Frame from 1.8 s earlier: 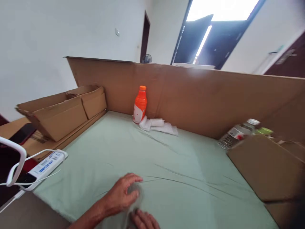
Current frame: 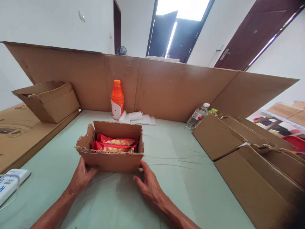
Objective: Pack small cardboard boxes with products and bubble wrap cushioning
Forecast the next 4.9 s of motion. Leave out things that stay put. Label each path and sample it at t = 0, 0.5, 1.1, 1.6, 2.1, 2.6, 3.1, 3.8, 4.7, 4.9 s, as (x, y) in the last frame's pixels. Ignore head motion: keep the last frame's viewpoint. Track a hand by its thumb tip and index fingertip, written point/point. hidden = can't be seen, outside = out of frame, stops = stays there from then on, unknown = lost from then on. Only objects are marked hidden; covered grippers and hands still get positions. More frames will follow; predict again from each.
small cardboard box with red snack packets: (113, 150) (113, 136) (111, 138) (113, 136) stops
long bubble wrap sheet: (135, 116) (135, 116) (138, 112) (153, 135) (157, 128) (173, 140) (193, 220) (152, 202) (140, 210) (141, 226)
short bubble wrap sheet: hidden hidden hidden (147, 142) (147, 142) (147, 142) (147, 142) (147, 142) (148, 145) (148, 171)
left hand: (98, 163)/(94, 153) (104, 149)/(98, 141) (104, 150)/(97, 144) (103, 151)/(97, 142) (100, 150)/(94, 139) (93, 154)/(78, 139) outside/(168, 213) (145, 212)/(139, 187) (126, 220)/(129, 203) (128, 223)/(131, 207)
right hand: (136, 177)/(136, 159) (149, 143)/(145, 141) (143, 112)/(142, 112) (176, 160)/(172, 159) (164, 124)/(163, 127) (191, 136)/(189, 140) (192, 162)/(189, 170) (168, 157)/(165, 161) (157, 152)/(153, 152) (156, 185)/(151, 187)

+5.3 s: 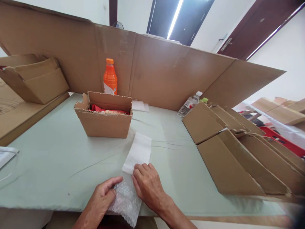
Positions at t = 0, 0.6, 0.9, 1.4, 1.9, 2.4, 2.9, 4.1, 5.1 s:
long bubble wrap sheet: (126, 199) (128, 195) (136, 174) (133, 172) (137, 181) (132, 184) (133, 169) (118, 101) (108, 115)
short bubble wrap sheet: (139, 153) (141, 152) (142, 149) (141, 151) (139, 159) (138, 167) (134, 164) hidden hidden
left hand: (119, 190)/(122, 179) (119, 201)/(122, 187) (126, 170)/(127, 166) (124, 178)/(125, 158) (124, 178)/(131, 167) (122, 184)/(130, 168) (122, 177)/(115, 161) (90, 131)/(92, 121) (79, 132)/(63, 117)
right hand: (135, 174)/(134, 176) (136, 174)/(131, 176) (140, 169)/(132, 165) (139, 183)/(135, 177) (146, 189)/(143, 179) (141, 187)/(135, 178) (139, 177)/(136, 170) (121, 107)/(121, 104) (137, 110)/(137, 108)

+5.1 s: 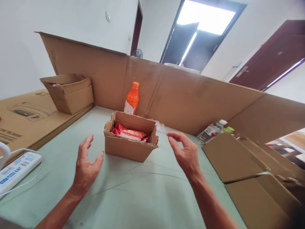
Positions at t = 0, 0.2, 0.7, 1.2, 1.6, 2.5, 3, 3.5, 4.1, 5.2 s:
small cardboard box with red snack packets: (130, 139) (130, 139) (160, 175) (156, 171) (212, 157) (221, 156) stops
small cardboard box with white and blue packets: (70, 93) (70, 93) (70, 93) (70, 93) (70, 93) (70, 93) (70, 93) (70, 93) (76, 92) (112, 160)
left hand: (103, 152)/(93, 136) (105, 152)/(96, 138) (128, 174)/(125, 160) unknown
right hand: (164, 138)/(162, 135) (151, 156)/(154, 143) (176, 214)/(181, 195) (173, 212)/(175, 179) (213, 186)/(223, 178) (215, 193)/(211, 185) (201, 187)/(200, 180) (139, 192)/(136, 176) (99, 187)/(95, 180) (148, 165)/(141, 156)

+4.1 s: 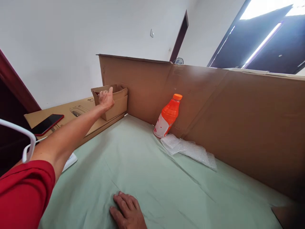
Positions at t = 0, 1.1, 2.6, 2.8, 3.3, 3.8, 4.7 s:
small cardboard box with white and blue packets: (112, 102) (138, 204) (154, 167) (159, 178) stops
bubble wrap sheet: (172, 144) (172, 144) outside outside outside outside outside
left hand: (116, 95)/(113, 89) (112, 203)/(110, 178) (135, 177)/(130, 161) (130, 199)/(123, 168) outside outside/(201, 223) outside
right hand: (109, 223)/(108, 208) outside/(174, 209) outside outside outside outside/(226, 226) outside

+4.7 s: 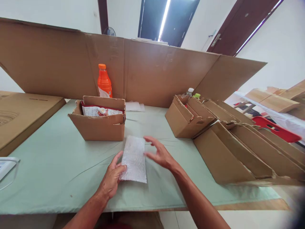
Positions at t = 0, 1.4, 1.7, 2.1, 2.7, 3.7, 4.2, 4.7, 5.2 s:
small cardboard box with white and blue packets: (100, 120) (100, 120) (100, 120) (100, 120) (100, 120) (99, 114) (100, 114) (102, 118) (122, 146)
bubble wrap sheet: (134, 159) (134, 156) (132, 161) (131, 165) (133, 172) (98, 116) (96, 111) stops
left hand: (128, 164)/(123, 152) (124, 159)/(126, 149) (123, 170)/(127, 153) (122, 165)/(124, 152) (123, 174)/(128, 151) (85, 124)/(88, 108) (84, 119)/(76, 102) (88, 122)/(84, 117) (92, 157)/(87, 147)
right hand: (144, 155)/(143, 138) (140, 173)/(135, 158) (137, 168)/(130, 161) (135, 168)/(135, 157) (139, 174)/(135, 166) (105, 116)/(106, 117) (114, 103)/(110, 102) (123, 130)/(124, 122) (142, 178)/(152, 143)

